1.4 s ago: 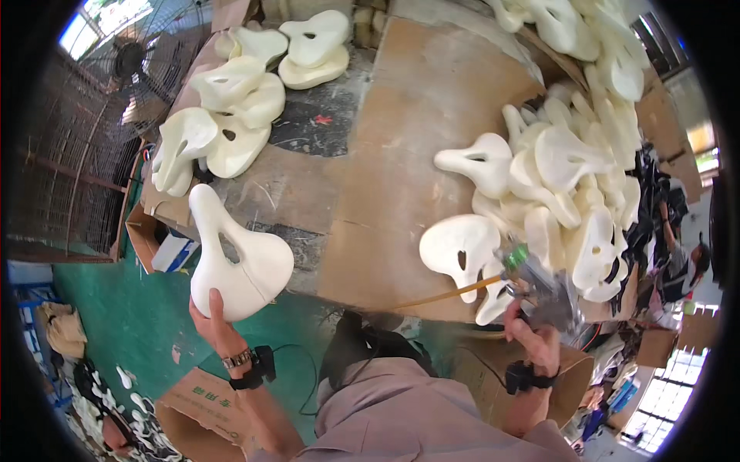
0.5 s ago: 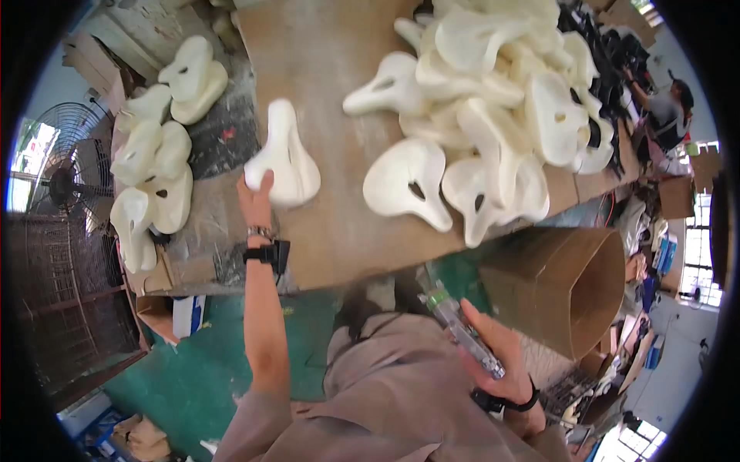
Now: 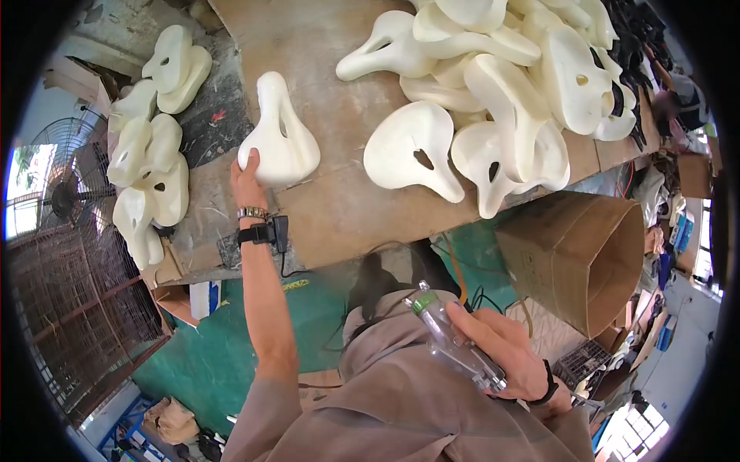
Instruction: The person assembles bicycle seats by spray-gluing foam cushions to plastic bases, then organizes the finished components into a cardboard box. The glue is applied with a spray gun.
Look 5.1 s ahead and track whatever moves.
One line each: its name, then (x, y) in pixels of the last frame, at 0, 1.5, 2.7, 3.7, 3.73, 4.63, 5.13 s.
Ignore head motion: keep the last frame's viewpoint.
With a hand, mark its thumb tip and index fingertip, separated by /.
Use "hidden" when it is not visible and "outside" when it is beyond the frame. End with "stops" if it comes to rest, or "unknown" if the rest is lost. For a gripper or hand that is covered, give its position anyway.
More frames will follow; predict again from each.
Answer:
white foam saddle cushion: (280, 135) (277, 133) (262, 138) (220, 231) (223, 221) (276, 214) (257, 211)
metal glue spray gun: (453, 338) (461, 340) (444, 295) (225, 161) stops
white foam saddle cushion: (415, 150) (415, 150) (415, 150) (415, 150) (415, 150) (407, 147) (415, 231)
left hand: (251, 150)/(249, 149) (248, 146)/(245, 146) (231, 157)/(227, 155) (198, 282)/(204, 266) (201, 277)/(206, 261) (244, 265)/(246, 250) (228, 265)/(230, 247)
right hand: (461, 368)/(451, 302) (464, 363)/(456, 302) (447, 333)/(431, 273) (340, 194)/(339, 181) (363, 197)/(362, 184) (441, 179)/(407, 187) (465, 155)/(402, 136)

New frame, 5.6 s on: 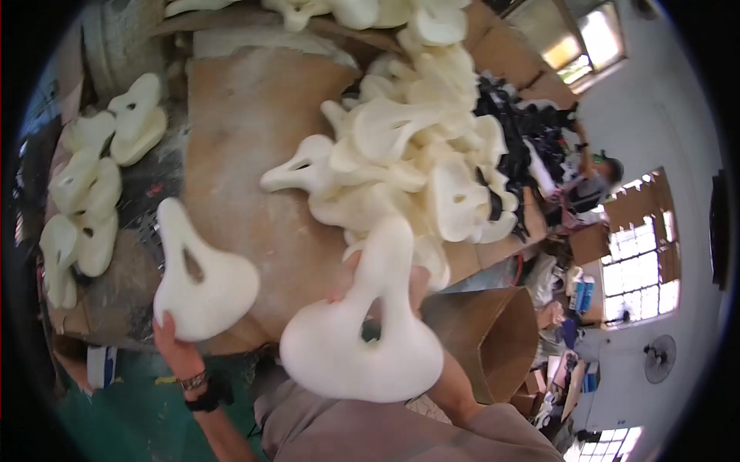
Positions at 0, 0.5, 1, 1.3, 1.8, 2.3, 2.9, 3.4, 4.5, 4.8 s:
white foam saddle cushion: (201, 275) (215, 274) (213, 270) (215, 270) (211, 272) (209, 272) (209, 279) (221, 256) (219, 233) (212, 237)
white foam saddle cushion: (368, 327) (331, 328) (282, 318) (297, 325) (285, 318) (279, 313) (280, 317) (298, 301) (319, 315) (313, 300)
left hand: (170, 309)/(168, 295) (202, 291)/(184, 289) (200, 288)/(189, 287) (201, 289)/(190, 288) (197, 291)/(185, 289) (194, 291)/(184, 289) (182, 295)/(189, 292) (207, 291)/(187, 279) (207, 285)/(178, 268) (188, 283)/(169, 269)
right hand: (413, 269)/(356, 263) (307, 312)/(310, 286) (249, 291)/(247, 268) (259, 309)/(252, 282) (254, 296)/(249, 271) (248, 297)/(243, 270) (256, 303)/(250, 268) (264, 284)/(252, 250) (282, 302)/(270, 264) (286, 278)/(280, 236)

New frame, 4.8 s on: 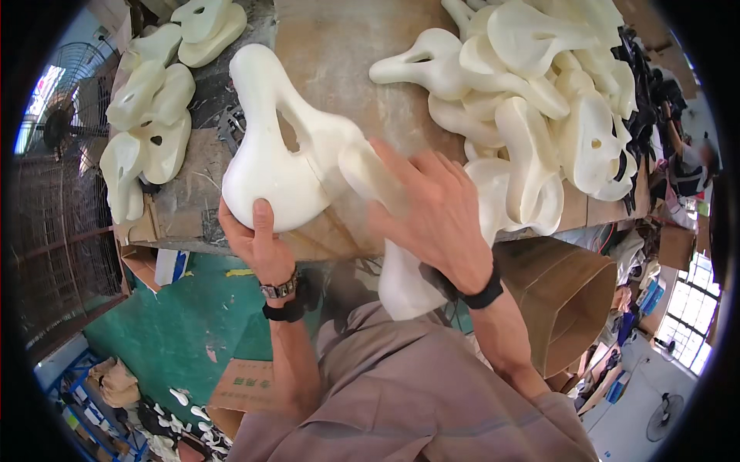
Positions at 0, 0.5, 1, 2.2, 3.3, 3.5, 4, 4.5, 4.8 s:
white foam saddle cushion: (287, 143) (282, 185) (278, 185) (245, 169) (309, 181) (314, 182) (316, 174) (321, 163) (350, 218)
white foam saddle cushion: (416, 237) (377, 246) (359, 242) (409, 223) (452, 143) stops
left hand: (252, 202)/(231, 184) (264, 206)/(247, 203) (263, 209)/(248, 205) (202, 219)/(211, 199) (260, 222)/(268, 183) (269, 224)/(266, 181) (272, 215)/(277, 179) (280, 209)/(278, 175) (294, 231)/(263, 175)
right hand: (383, 201)/(382, 145) (342, 221)/(338, 186) (322, 226)/(320, 191) (394, 200)/(411, 161) (417, 193)/(422, 143) (424, 192)/(425, 144) (410, 188)/(430, 140) (408, 184)/(435, 140) (426, 202)/(441, 133)

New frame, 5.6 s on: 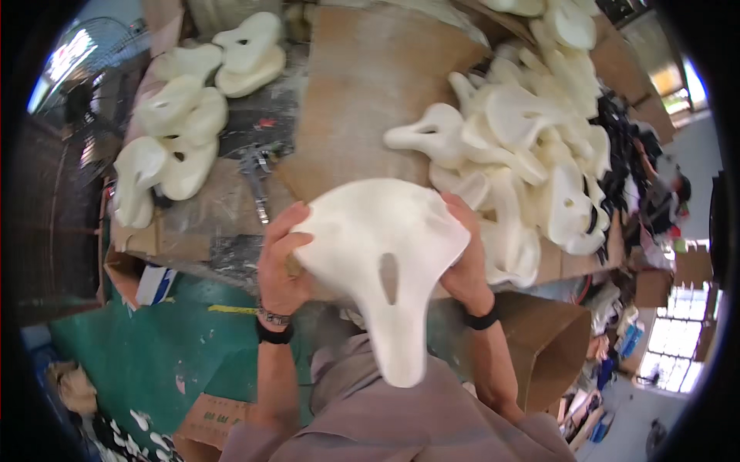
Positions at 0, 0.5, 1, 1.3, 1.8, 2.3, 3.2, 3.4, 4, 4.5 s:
white foam saddle cushion: (387, 256) (329, 232) (312, 228) (244, 212) (218, 196) stops
white foam saddle cushion: (465, 192) (465, 192) (465, 192) (465, 192) (465, 192) (465, 192) (511, 228) (591, 249) (667, 282) (591, 246)
left hand: (322, 254)/(308, 238) (277, 255)/(281, 233) (271, 254)/(270, 235) (221, 242)/(222, 233) (201, 227)/(185, 230) (394, 249)/(392, 244) (474, 277)/(450, 254) (505, 283)/(505, 251) (571, 314)/(580, 274) (563, 264)/(537, 234)
right hand: (423, 249)/(447, 206) (380, 251)/(380, 228) (376, 248)/(383, 218) (382, 284)/(388, 260) (416, 309)/(424, 294) (445, 317)/(451, 303) (515, 292)/(515, 260) (546, 264)/(544, 249) (638, 282)/(637, 261) (588, 263)/(593, 243)

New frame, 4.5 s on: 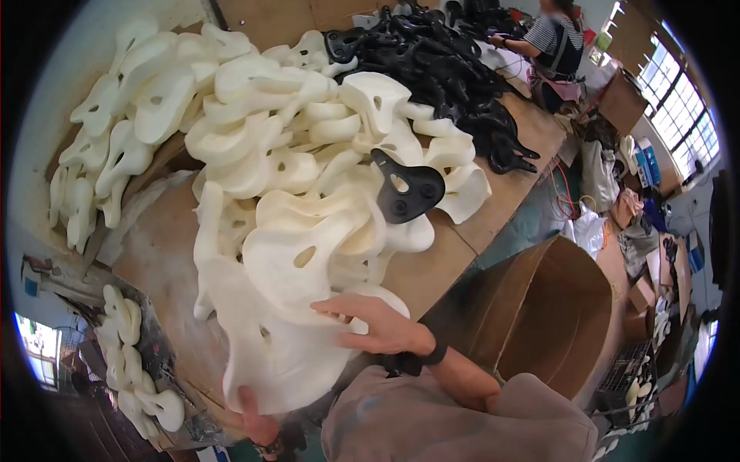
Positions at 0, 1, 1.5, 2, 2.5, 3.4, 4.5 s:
white foam saddle cushion: (277, 341) (268, 315) (260, 310) (277, 309) (280, 313) (273, 304) (324, 335)
black plastic saddle base: (406, 187) (436, 177) (300, 295) (288, 306) (283, 314) (252, 314) (302, 336)
left hand: (246, 391)/(224, 371) (256, 374)/(246, 361) (275, 374)/(255, 336) (268, 369)/(251, 334) (254, 359)/(250, 340) (247, 356)/(253, 330) (284, 346)/(287, 337)
right hand: (342, 329)/(322, 303) (481, 161)/(479, 162) (339, 268)/(341, 262) (322, 281)/(322, 274) (321, 296)/(322, 263) (300, 356)/(312, 319) (342, 256)/(298, 268)

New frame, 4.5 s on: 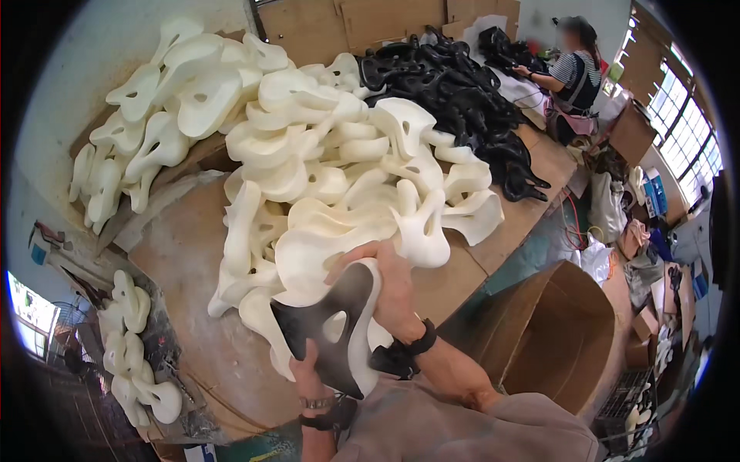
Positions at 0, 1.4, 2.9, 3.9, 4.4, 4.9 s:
white foam saddle cushion: (353, 327) (374, 329) (320, 276) (309, 276) (319, 244) (322, 254)
black plastic saddle base: (331, 328) (353, 331) hidden hidden hidden hidden
black plastic saddle base: hidden hidden hidden (408, 87) (387, 140) (365, 212)
left hand: (309, 339)/(311, 332) (321, 342)/(285, 325) (302, 269)/(277, 240) (256, 295)/(245, 290) (289, 284)/(283, 273) (305, 277)/(313, 265)
right hand: (386, 247)/(344, 257) (412, 297)/(405, 260) (462, 207)/(452, 213) (418, 109)/(413, 108) (412, 178)/(408, 171) (364, 269)/(365, 258)

